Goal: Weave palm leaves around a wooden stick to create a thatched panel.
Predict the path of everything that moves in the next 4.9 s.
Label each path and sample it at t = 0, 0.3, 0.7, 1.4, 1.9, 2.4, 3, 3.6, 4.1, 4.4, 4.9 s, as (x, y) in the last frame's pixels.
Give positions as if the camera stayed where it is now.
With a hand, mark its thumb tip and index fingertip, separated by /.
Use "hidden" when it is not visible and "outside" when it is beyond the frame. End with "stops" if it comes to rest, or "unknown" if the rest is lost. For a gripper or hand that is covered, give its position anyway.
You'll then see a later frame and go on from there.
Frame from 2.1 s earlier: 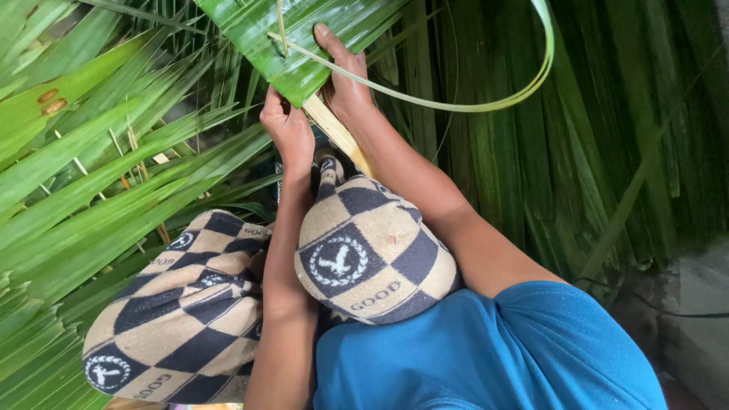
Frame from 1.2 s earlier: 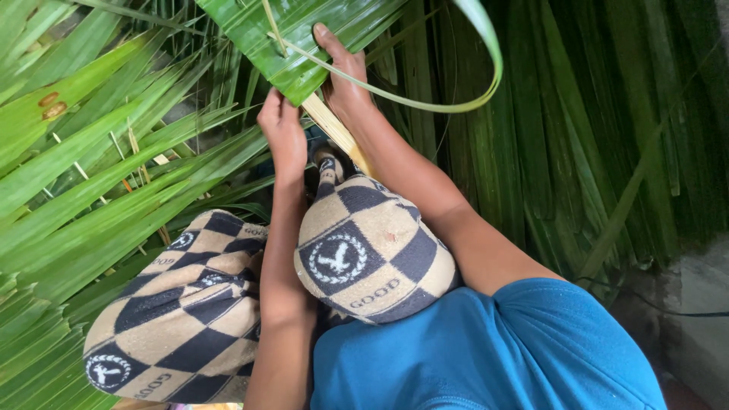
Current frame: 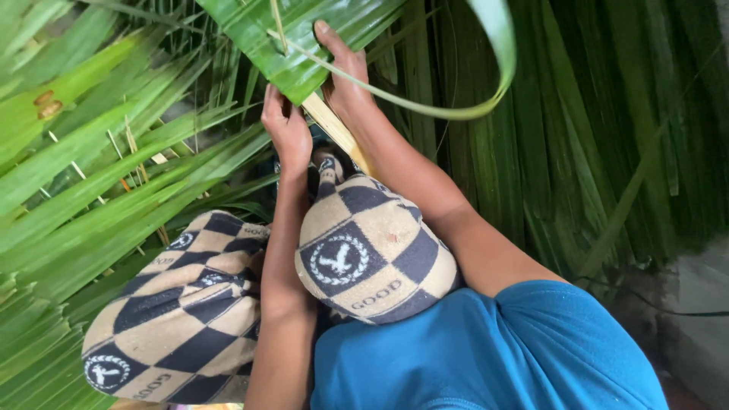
thin palm stitching strip: (484, 108) (489, 107) (499, 115) (516, 114) (510, 131) (502, 119) (492, 102) (473, 114) (468, 108) (468, 108) (477, 113)
left hand: (294, 93)/(297, 79) (300, 93)/(298, 71) (300, 95)/(297, 71) (301, 81)/(292, 62) (303, 85)/(304, 71) (302, 79)/(293, 61) (298, 88)/(302, 72) (282, 100)/(295, 85) (291, 69)/(299, 63) (291, 68)/(299, 64) (290, 104)/(299, 85)

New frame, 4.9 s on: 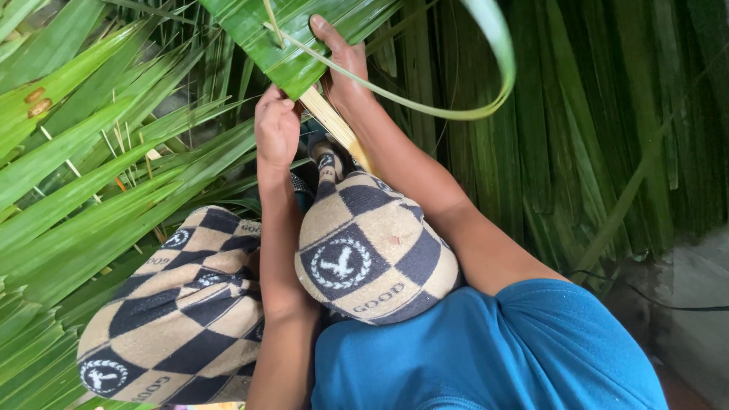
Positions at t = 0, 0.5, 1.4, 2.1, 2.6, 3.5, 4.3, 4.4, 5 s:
thatched palm panel on wooden stick: (294, 30) (295, 31) (295, 29) (297, 32) (297, 31) (299, 16) outside outside outside
thin palm stitching strip: (484, 112) (480, 108) (489, 111) (484, 96) (462, 123) (440, 94) (485, 247) (515, 86) (159, 90)
left hand: (292, 103)/(301, 83) (300, 84)/(299, 72) (311, 91)/(313, 87) (291, 95)/(295, 77) (292, 70)/(301, 65) (322, 70)/(320, 78) outside/(375, 405) (316, 367)/(281, 321) (327, 89)/(324, 88)
right hand: (313, 23)/(311, 20) (314, 24)/(317, 15) (317, 25)/(326, 20) (316, 25)/(318, 30) (317, 23)/(319, 33) (310, 33)/(306, 38) outside outside outside

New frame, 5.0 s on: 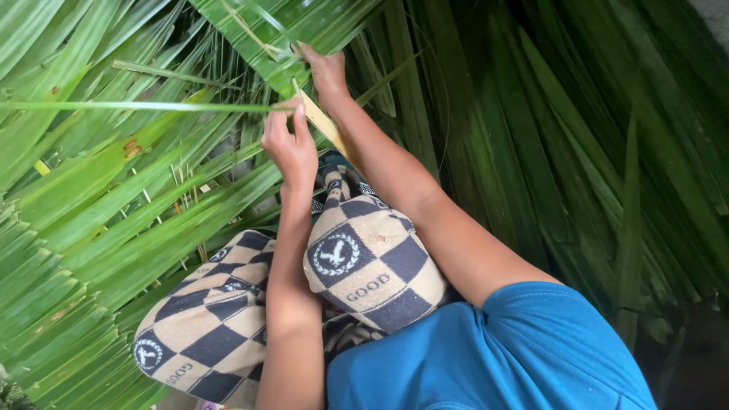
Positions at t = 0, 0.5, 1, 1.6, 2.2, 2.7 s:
thin palm stitching strip: (182, 107) (237, 85) (226, 50) (275, 145) (217, 96) (300, 44)
left hand: (299, 107)/(299, 108) (245, 141)/(238, 119) (301, 88)/(305, 92) (320, 156)/(333, 153) (316, 96)/(283, 67) (297, 87)/(303, 85)
right hand: (298, 42)/(307, 57) (296, 43)/(310, 36) (294, 45)/(301, 43) (297, 45)/(306, 39) (293, 41)/(296, 38) (290, 41)/(297, 54)

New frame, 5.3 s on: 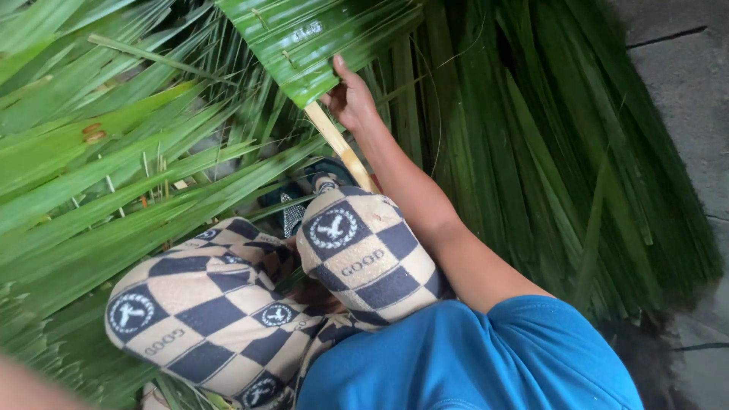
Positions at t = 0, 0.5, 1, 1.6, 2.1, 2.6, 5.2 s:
thatched palm panel on wooden stick: (310, 36) (291, 63) (309, 93) (290, 65) (290, 64) (311, 58) (311, 46)
thin palm stitching strip: hidden hidden (445, 179) (450, 146) (427, 120) (388, 40) (388, 40)
right hand: (338, 61)/(334, 60) (360, 44)/(348, 38) (312, 60)/(310, 66) (299, 45)/(302, 50) (294, 47)/(297, 39) (322, 87)/(333, 111) unknown

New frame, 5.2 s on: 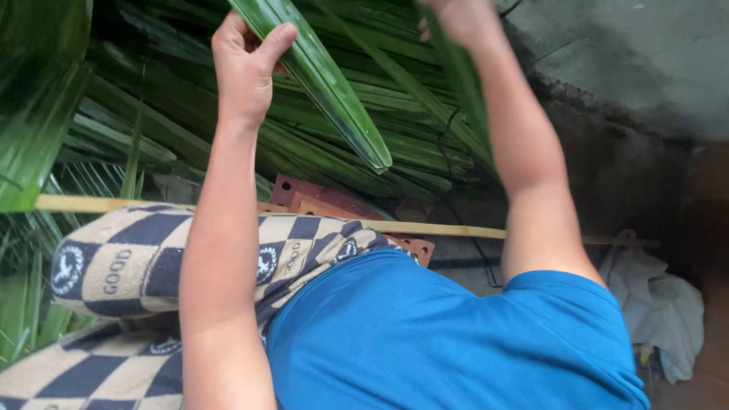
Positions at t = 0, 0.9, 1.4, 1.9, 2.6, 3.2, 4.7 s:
long glossy palm leaves: (319, 77) outside outside outside outside (71, 181) (81, 179)
left hand: (294, 26)/(278, 30) outside outside outside outside (89, 227)/(83, 227) (50, 197)/(48, 213)

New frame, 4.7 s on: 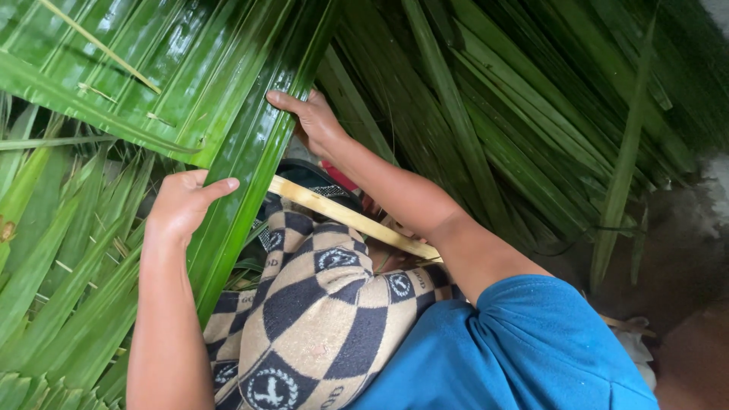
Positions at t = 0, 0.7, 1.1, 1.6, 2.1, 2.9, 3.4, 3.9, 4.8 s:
thatched palm panel on wooden stick: (148, 68) (148, 68) (148, 68) (148, 68) (148, 68) (148, 68) (148, 68) (174, 127) (163, 121)
long glossy palm leaves: (253, 148) (241, 158) (241, 156) (244, 152) (248, 144) (232, 171) (232, 160) (254, 126) (238, 114)
left hand: (233, 183)/(210, 180) (228, 183)/(199, 171) (229, 182)/(198, 169) (231, 179)/(203, 172) (232, 177)/(203, 170) (252, 218)/(223, 197) (250, 194)/(209, 193) (238, 172)/(235, 168) (205, 160)/(208, 157)
right hand: (278, 96)/(282, 87) (264, 98)/(270, 88) (264, 97)/(308, 88) (282, 110)/(284, 106) (242, 157)/(243, 129) (237, 155)/(240, 133) (232, 156)/(236, 139) (236, 160)/(242, 143) (243, 143)/(231, 138)

